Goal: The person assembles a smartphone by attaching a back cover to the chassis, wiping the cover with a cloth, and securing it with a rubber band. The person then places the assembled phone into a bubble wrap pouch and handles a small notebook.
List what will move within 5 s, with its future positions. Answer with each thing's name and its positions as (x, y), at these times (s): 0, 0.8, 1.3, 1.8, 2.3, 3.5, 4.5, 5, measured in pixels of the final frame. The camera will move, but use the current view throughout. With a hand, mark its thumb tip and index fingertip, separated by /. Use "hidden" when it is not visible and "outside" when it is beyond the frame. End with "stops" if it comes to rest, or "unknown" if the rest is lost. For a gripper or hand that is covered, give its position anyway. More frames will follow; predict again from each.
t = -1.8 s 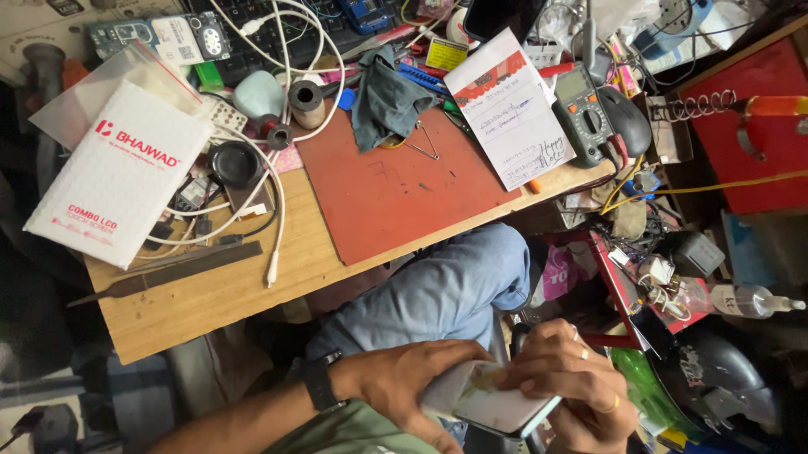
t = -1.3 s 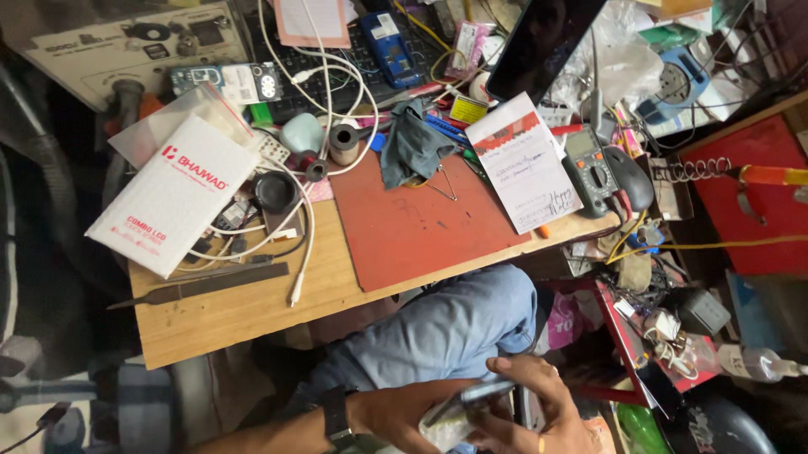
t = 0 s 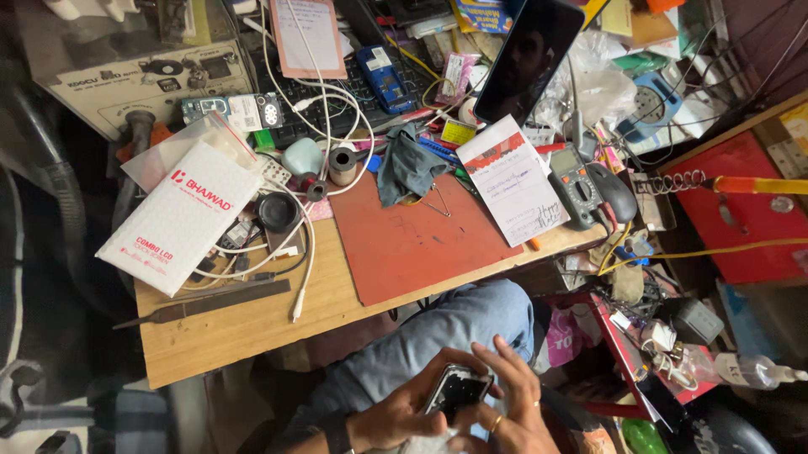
smartphone: (454, 397) (431, 383) (421, 362) (435, 357) (455, 342) hidden hidden hidden
bubble wrap pouch: (432, 440) (421, 409) (409, 382) hidden hidden (464, 343) (376, 54) (335, 38)
white padded envelope with red print: (181, 218) (181, 218) (181, 218) (181, 218) (181, 218) (181, 218) (225, 174) (228, 162)
left hand: (436, 424)/(480, 367) (402, 334)/(456, 358) (394, 327)/(443, 341) (418, 331)/(453, 337) (430, 337)/(460, 343) (461, 342)/(474, 328) (224, 205)/(169, 148) (240, 198)/(173, 114)
right hand: (452, 436)/(468, 418) (452, 389)/(464, 391) (431, 379)/(449, 372) (444, 366)/(452, 349) (441, 348)/(457, 344) (503, 338)/(504, 334) (388, 54)/(387, 37) (361, 44)/(360, 23)

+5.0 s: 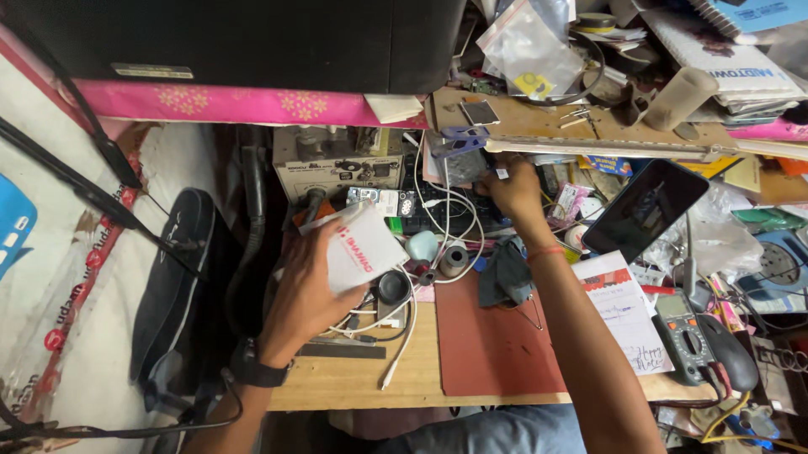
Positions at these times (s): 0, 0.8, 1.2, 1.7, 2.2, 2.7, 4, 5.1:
bubble wrap pouch: (465, 164) (466, 168) (466, 168) (466, 168) (466, 168) (466, 168) (466, 168) (511, 200)
white padded envelope with red print: (357, 248) (467, 342) (564, 436) (521, 441) outside (763, 184) stops
white notepad with red band: (624, 314) (624, 314) (624, 314) (624, 314) (624, 314) (624, 314) (545, 381) (425, 321)
left hand: (362, 284)/(339, 214) (462, 380)/(470, 305) (474, 390)/(487, 374) (521, 439)/(518, 409) (466, 370)/(467, 354) (468, 368)/(472, 355) (504, 347)/(508, 334) (418, 264)/(422, 247)
right hand: (485, 171)/(488, 155) (486, 395)/(504, 359) (641, 452)/(682, 439) outside/(622, 440) outside (799, 249)/outside (560, 393)/(574, 342) (523, 192)/(540, 181)

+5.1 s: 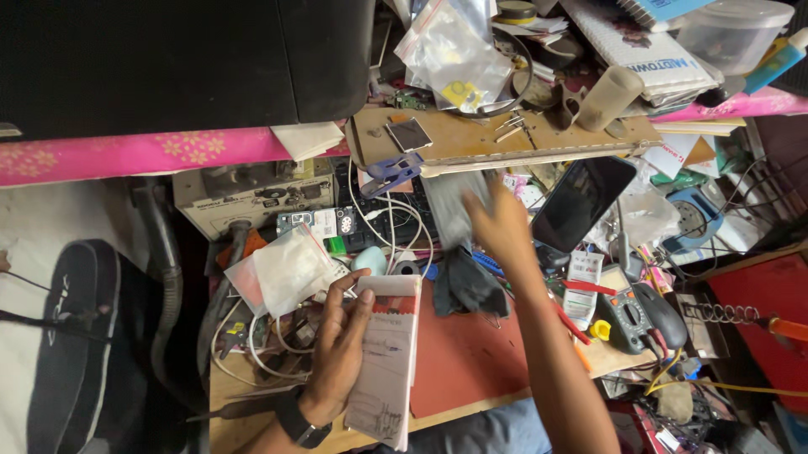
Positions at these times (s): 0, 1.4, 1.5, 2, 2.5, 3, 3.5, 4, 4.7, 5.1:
bubble wrap pouch: (454, 208) (477, 302) (477, 302) (477, 302) (477, 302) (477, 302) (477, 302) (491, 291) (558, 291) (467, 337)
white notepad with red band: (384, 359) (403, 303) (398, 306) (393, 305) (401, 318) (369, 375) (382, 306) (305, 262) (313, 269) (317, 272)
pink floral notepad: (379, 183) (379, 183) (386, 189) (427, 224) (485, 274) (407, 339) (396, 331) (312, 278) (313, 281) (313, 288)
left hand: (368, 298)/(369, 275) (383, 262)/(389, 253) (377, 260)/(386, 252) (363, 257)/(378, 250) (368, 266)/(386, 267) (372, 294)/(382, 278) (390, 308)/(385, 291) (262, 246)/(271, 229) (269, 257)/(279, 237) (273, 262)/(277, 242)
right hand: (465, 198)/(480, 183) (420, 177)/(429, 162) (403, 162)/(410, 148) (420, 155)/(420, 145) (508, 274)/(505, 262) (433, 337)/(445, 310) (433, 354)/(445, 324) (477, 333)/(512, 275) (528, 342)/(571, 291) (454, 379)/(458, 316)

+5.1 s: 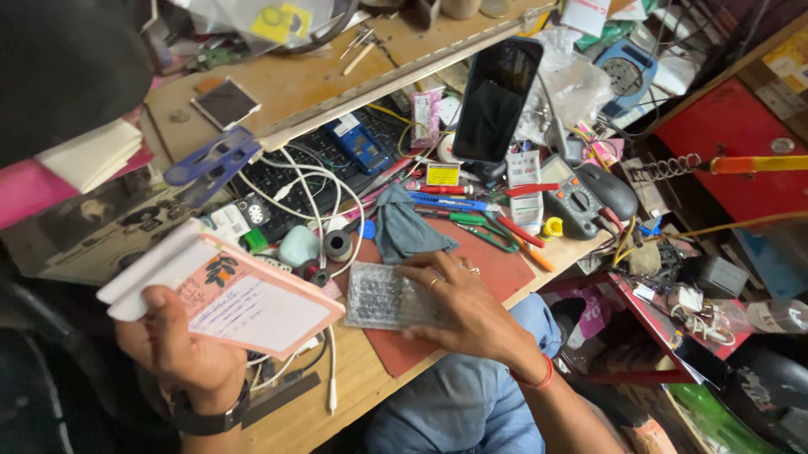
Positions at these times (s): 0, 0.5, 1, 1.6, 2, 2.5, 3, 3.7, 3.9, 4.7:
bubble wrap pouch: (394, 298) (436, 298) stops
pink floral notepad: (231, 295) (238, 297) (236, 299) (284, 301) (376, 312) (389, 311) (388, 310) (391, 313) (392, 315) (423, 310)
grey-blue cloth: (407, 228) (419, 169) (423, 160) stops
blue ballpoint pen: (442, 198) hidden hidden (405, 196) (487, 254) (448, 364) (445, 365) (512, 309) (468, 204) (457, 185)
left hand: (156, 292)/(162, 264) (164, 295)/(173, 267) (166, 299)/(172, 270) (227, 284)/(237, 261) (323, 283)/(338, 260) (338, 289)/(351, 265) (339, 288)/(350, 262) (339, 288)/(352, 263) (339, 289)/(354, 264) (369, 278)/(388, 260)
right hand: (415, 327)/(399, 266) (445, 219)/(439, 198) (450, 196)/(446, 173) (394, 207)/(392, 197) (507, 245)/(515, 233) (434, 361)/(440, 352) (417, 357)/(425, 351) (476, 296)/(489, 286) (474, 234)/(476, 219) (455, 321)/(460, 288)

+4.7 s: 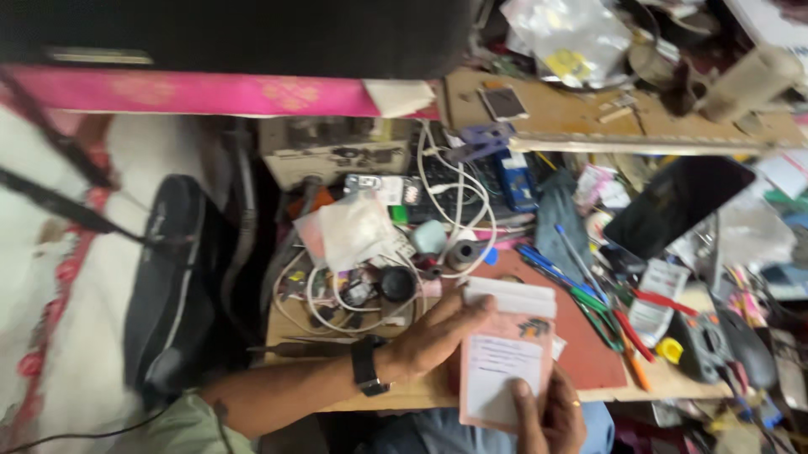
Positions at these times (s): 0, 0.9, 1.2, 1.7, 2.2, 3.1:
bubble wrap pouch: (557, 347) (557, 347) (512, 338) (549, 373) (509, 184) hidden
pink floral notepad: (506, 356) (531, 195) (550, 224) (708, 429) outside (634, 393)
left hand: (482, 299)/(500, 294) (402, 237)/(383, 196) (468, 342)/(483, 301) (496, 376)/(531, 316) (532, 176)/(491, 144) (502, 127)/(498, 110)
right hand: (521, 385)/(540, 358) (546, 187)/(563, 160) (571, 228)/(583, 198) outside/(749, 436) outside (679, 438)/(677, 400)

